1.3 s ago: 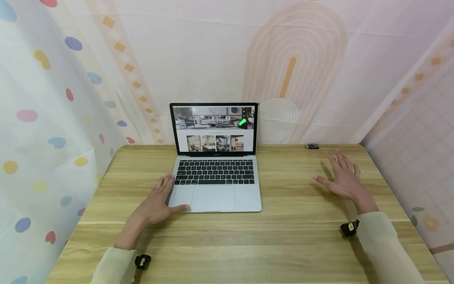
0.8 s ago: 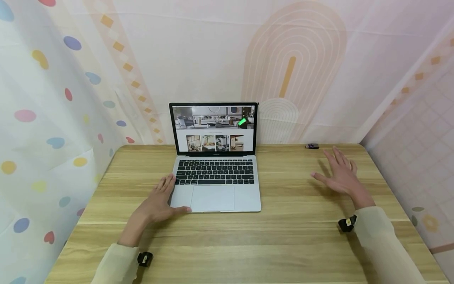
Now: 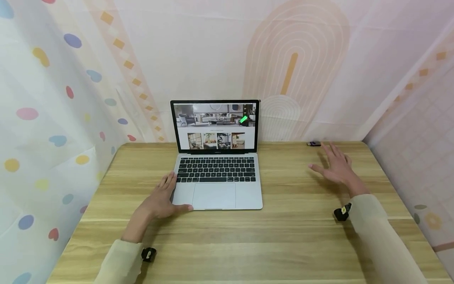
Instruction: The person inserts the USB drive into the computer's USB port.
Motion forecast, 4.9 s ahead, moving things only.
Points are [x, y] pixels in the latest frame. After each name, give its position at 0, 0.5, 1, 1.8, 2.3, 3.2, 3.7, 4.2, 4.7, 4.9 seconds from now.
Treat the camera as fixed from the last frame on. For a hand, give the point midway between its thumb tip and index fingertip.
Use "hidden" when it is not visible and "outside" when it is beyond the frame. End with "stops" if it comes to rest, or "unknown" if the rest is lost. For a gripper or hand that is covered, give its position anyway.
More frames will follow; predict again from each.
small black USB flash drive: [314, 144] [314, 144] [314, 144] [313, 145] [312, 146] [308, 149] [306, 151] [304, 153] [304, 155] [302, 156]
right hand: [304, 152] [304, 149] [301, 145] [301, 146] [300, 147] [298, 151] [296, 152] [295, 154] [293, 155] [293, 157]

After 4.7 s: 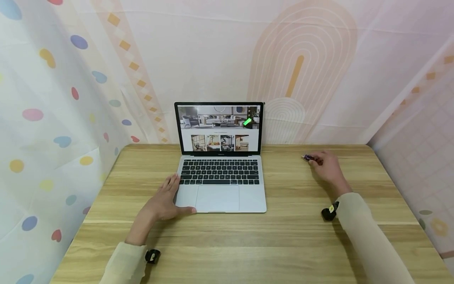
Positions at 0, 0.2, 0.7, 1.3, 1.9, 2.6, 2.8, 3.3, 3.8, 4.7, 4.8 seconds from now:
small black USB flash drive: [309, 158] [307, 159] [305, 160] [300, 162] [295, 163] [290, 164] [288, 164] [284, 165] [280, 166] [271, 168] [271, 168]
right hand: [297, 158] [297, 160] [294, 161] [290, 162] [286, 163] [280, 164] [278, 165] [274, 166] [270, 167] [262, 167] [261, 168]

